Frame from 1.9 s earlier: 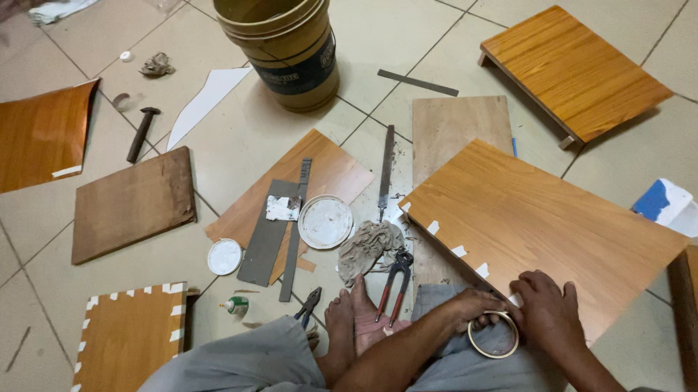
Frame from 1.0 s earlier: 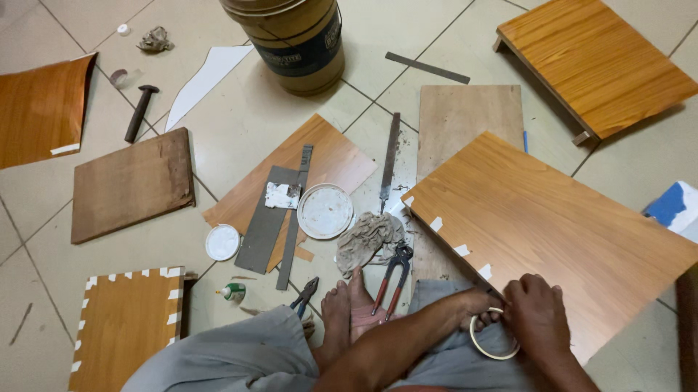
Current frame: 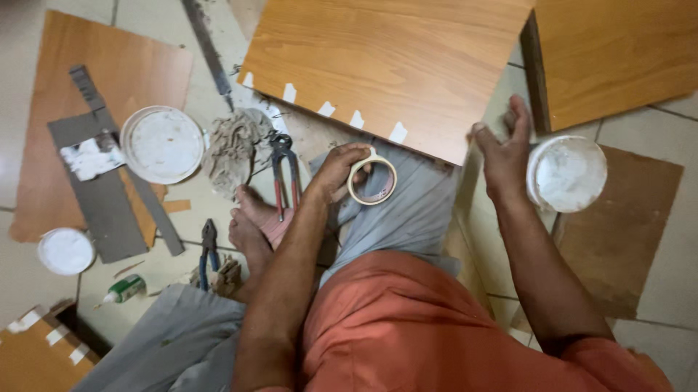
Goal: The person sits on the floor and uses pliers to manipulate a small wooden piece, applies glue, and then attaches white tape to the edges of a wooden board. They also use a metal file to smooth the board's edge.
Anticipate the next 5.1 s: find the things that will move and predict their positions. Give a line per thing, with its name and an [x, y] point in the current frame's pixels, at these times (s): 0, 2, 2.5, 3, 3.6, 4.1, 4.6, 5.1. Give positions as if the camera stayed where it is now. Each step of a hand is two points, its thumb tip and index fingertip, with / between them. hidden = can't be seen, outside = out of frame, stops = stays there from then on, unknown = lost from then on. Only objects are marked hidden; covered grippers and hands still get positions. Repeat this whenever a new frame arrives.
large laminated wooden board with tape tabs along one edge: [387, 60] [387, 60] [387, 60] [387, 60] [387, 60] [424, 74] [426, 67] [413, 60]
roll of white masking tape: [372, 180] hidden hidden hidden [417, 193] [424, 193] [426, 194] [431, 202]

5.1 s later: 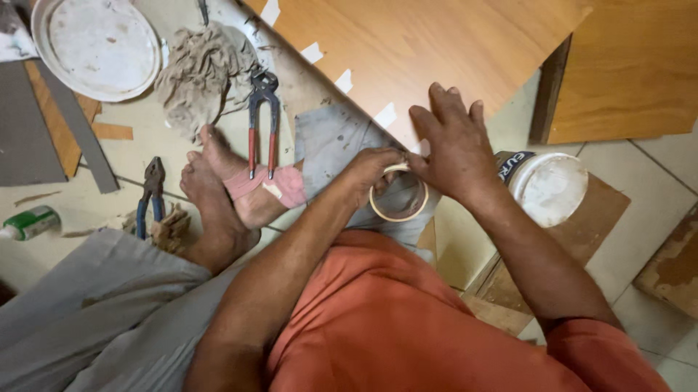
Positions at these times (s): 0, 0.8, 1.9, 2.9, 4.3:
large laminated wooden board with tape tabs along one edge: [420, 44] outside outside outside outside
roll of white masking tape: [398, 194] hidden [318, 81] stops
left hand: [398, 158]/[405, 164] [308, 113]/[288, 84] [398, 31]/[394, 37] outside [267, 107]/[247, 114]
right hand: [410, 158]/[417, 109] [415, 158]/[435, 96] outside outside outside

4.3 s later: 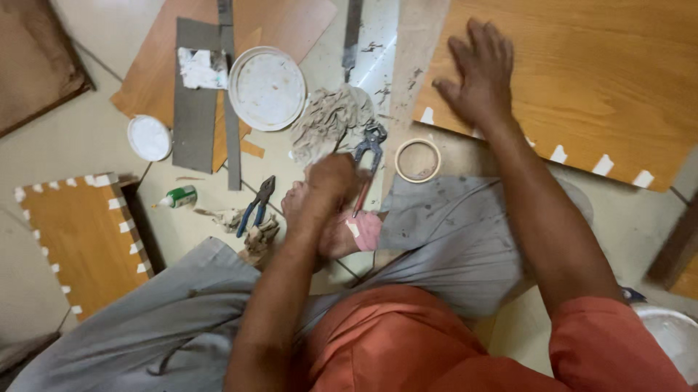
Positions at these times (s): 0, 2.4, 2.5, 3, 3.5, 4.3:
large laminated wooden board with tape tabs along one edge: [573, 76] hidden [530, 76] [570, 63] [558, 66] [569, 55]
long flat metal file: [353, 30] [353, 30] [353, 30] [353, 30] [353, 30] outside
left hand: [366, 170]/[349, 169] [281, 159]/[278, 161] [311, 120]/[305, 118] [368, 34]/[352, 1] [340, 0]/[331, 15] [365, 44]/[349, 28]

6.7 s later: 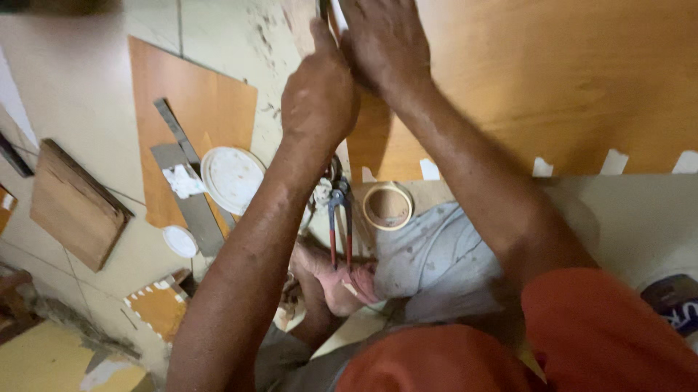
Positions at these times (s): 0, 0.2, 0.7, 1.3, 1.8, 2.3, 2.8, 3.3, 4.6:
large laminated wooden board with tape tabs along one edge: [534, 71] [535, 64] [539, 62] [524, 72] [528, 75] [527, 75] [528, 83] [517, 90] [520, 101]
long flat metal file: [325, 13] [313, 7] [313, 11] [319, 47] [323, 69] [324, 80] [306, 108] [319, 117] [325, 134]
left hand: [338, 62]/[305, 18] [309, 78]/[288, 19] [322, 87]/[293, 33] [336, 124]/[309, 74] [345, 145]/[318, 97] [352, 161]/[325, 117] [328, 186]/[299, 139] [346, 177]/[320, 137] [353, 195]/[329, 158]
right hand: [349, 37]/outside [351, 31]/outside [346, 29]/outside [360, 38]/outside [347, 44]/[348, 11] [337, 42]/[337, 3] [339, 78]/[339, 23] [339, 81]/[337, 21] [339, 83]/[343, 49]

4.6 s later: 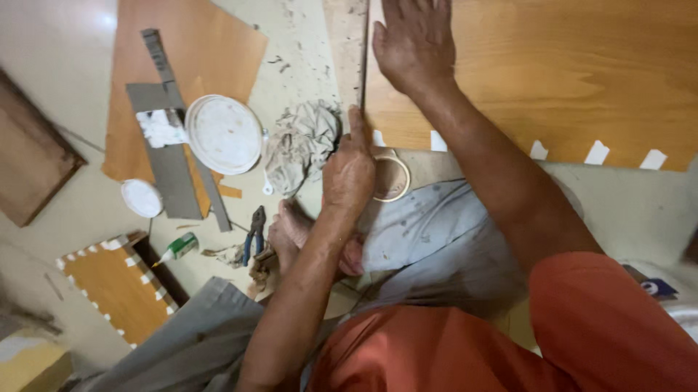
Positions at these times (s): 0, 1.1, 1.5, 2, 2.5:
large laminated wooden board with tape tabs along one edge: [540, 65] [535, 49] [534, 44] [535, 30] [544, 28]
long flat metal file: [363, 65] [371, 92] [371, 111] [327, 125] [304, 25]
left hand: [363, 146]/[347, 104] [360, 180]/[350, 142] [368, 185]/[357, 142] [264, 150]/[308, 117] outside

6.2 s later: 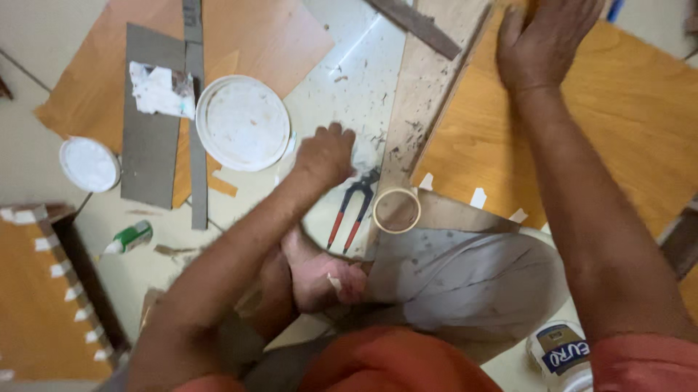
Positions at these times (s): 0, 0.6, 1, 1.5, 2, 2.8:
large laminated wooden board with tape tabs along one edge: [567, 125] [562, 130] [561, 124] [566, 138] [581, 148] [530, 155]
crumpled gray rag: [354, 166] [509, 10] [379, 216] [438, 133] outside outside
left hand: [353, 162]/[347, 139] [505, 17]/outside [375, 195]/[388, 184] [431, 154]/[440, 128] [317, 46]/outside [406, 162]/[396, 154]
right hand: [517, 15]/outside [480, 84]/[503, 41] [484, 83]/[504, 40] [476, 81]/[499, 39] [455, 131]/[479, 98] [536, 241]/[547, 232]

